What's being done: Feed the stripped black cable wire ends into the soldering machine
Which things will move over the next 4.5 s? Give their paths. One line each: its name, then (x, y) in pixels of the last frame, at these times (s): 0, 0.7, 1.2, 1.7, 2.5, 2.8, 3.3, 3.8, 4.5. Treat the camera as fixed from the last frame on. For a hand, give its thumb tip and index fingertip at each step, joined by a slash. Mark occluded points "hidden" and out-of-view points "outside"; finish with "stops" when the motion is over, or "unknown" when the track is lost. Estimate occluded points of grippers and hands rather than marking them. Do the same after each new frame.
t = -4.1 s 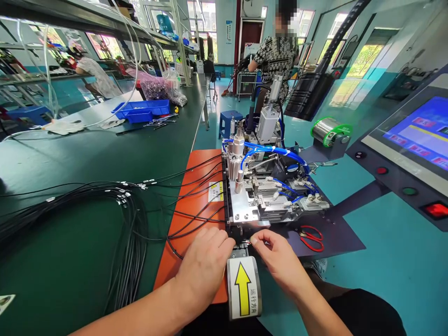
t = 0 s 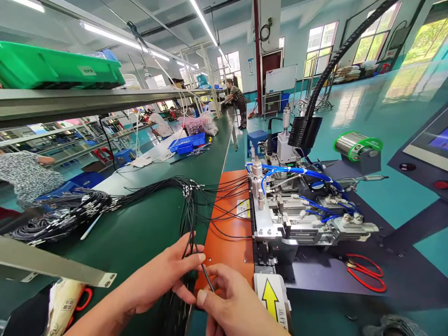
black cable with stripped end: (200, 261) (219, 242) (225, 242) (221, 245) stops
left hand: (210, 253)/(206, 239) (217, 236)/(219, 222) (266, 277)/(277, 260) (278, 262)/(280, 272) (272, 266)/(277, 275) (272, 265)/(276, 275) (271, 266)/(277, 276) (264, 266)/(272, 268) (265, 271)/(269, 279)

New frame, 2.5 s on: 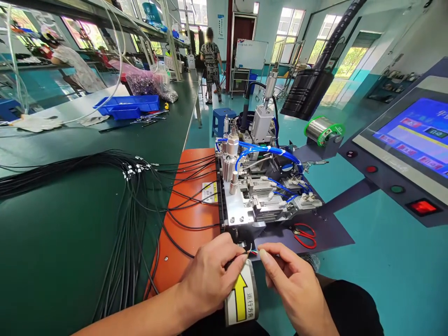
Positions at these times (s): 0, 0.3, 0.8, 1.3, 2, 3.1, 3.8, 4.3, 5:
left hand: (243, 257)/(247, 264) (243, 255)/(246, 264) (242, 257)/(246, 264) (236, 259)/(243, 258) (236, 265)/(239, 271) (234, 261)/(243, 258) (229, 256)/(242, 249) stops
right hand: (261, 254)/(257, 253) (257, 250)/(252, 255) (256, 245)/(256, 262) (254, 247)/(252, 262) (248, 253)/(245, 265) (250, 243)/(252, 258) (249, 239)/(247, 248) stops

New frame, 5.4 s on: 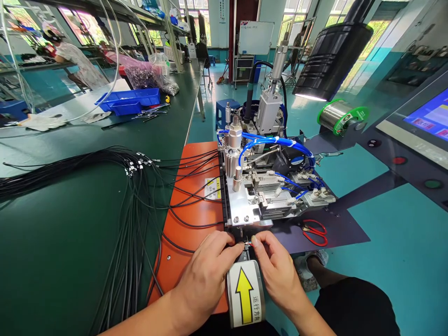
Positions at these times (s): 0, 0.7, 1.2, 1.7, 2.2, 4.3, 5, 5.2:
black cable with stripped end: (178, 245) (178, 247) (178, 246) (177, 247) (177, 246) (186, 233) stops
black cable with stripped end: hidden hidden hidden hidden hidden (165, 253) (180, 246) (181, 245)
left hand: (234, 255)/(247, 249) (234, 255)/(247, 250) (237, 258)/(246, 251) (237, 260)/(245, 252) (236, 258)/(244, 252) (225, 272)/(233, 286) (247, 272)/(254, 272) (246, 269)/(252, 269)
right hand: (255, 239)/(252, 249) (254, 245)/(253, 256) (257, 244)/(254, 252) (261, 249)/(249, 240) (254, 240)/(251, 247) (218, 311)/(215, 332) (266, 277)/(264, 261) (269, 277)/(266, 261)

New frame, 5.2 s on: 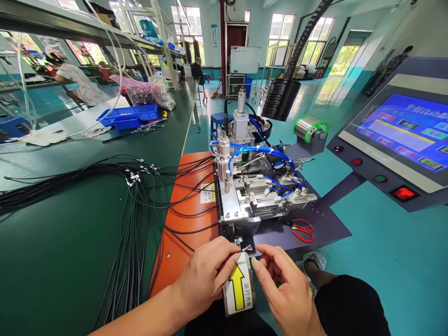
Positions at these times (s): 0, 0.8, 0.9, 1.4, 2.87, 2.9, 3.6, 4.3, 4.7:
left hand: (237, 257)/(243, 258) (237, 256)/(242, 259) (236, 256)/(241, 259) (236, 255)/(241, 258) (221, 247)/(235, 244) (221, 247)/(235, 243) (222, 247)/(234, 243) (227, 250)/(235, 245) (227, 250)/(235, 243)
right hand: (257, 264)/(255, 252) (251, 256)/(248, 263) (250, 255)/(247, 263) (253, 242)/(251, 254) (245, 232)/(241, 242) (245, 232)/(241, 242) (245, 232)/(243, 243) (245, 233)/(244, 242) (247, 236)/(247, 247)

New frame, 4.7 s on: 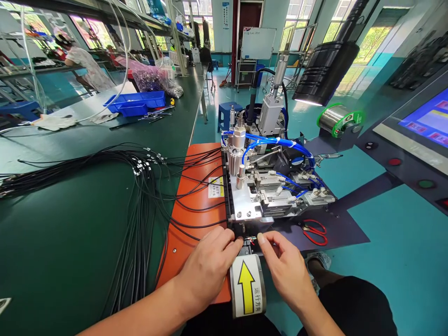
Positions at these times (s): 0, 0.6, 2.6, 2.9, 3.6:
black cable with stripped end: (186, 234) (185, 235) hidden hidden (203, 220)
black cable with stripped end: hidden hidden (148, 222) (160, 262) (209, 266)
left hand: (235, 251)/(244, 243) (236, 250)/(245, 242) (137, 225)/(149, 221) (147, 251)/(168, 255) (198, 254)/(200, 261)

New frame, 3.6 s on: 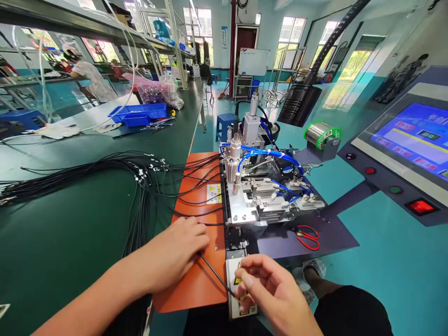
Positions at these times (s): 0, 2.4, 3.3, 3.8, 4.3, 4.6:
black cable with stripped end: (209, 266) (206, 238) (189, 233) stops
bundle of black cables: (138, 229) (175, 240) (170, 235) stops
left hand: (199, 255)/(200, 262) (201, 282)/(195, 299) (244, 252)/(244, 257) (244, 251)/(240, 260) (240, 251)/(246, 254) (240, 254)/(246, 257)
right hand: (244, 272)/(242, 267) (248, 252)/(245, 263) (261, 260)/(256, 244) (257, 266)/(249, 251) (253, 258)/(250, 262) (252, 259)/(250, 263)

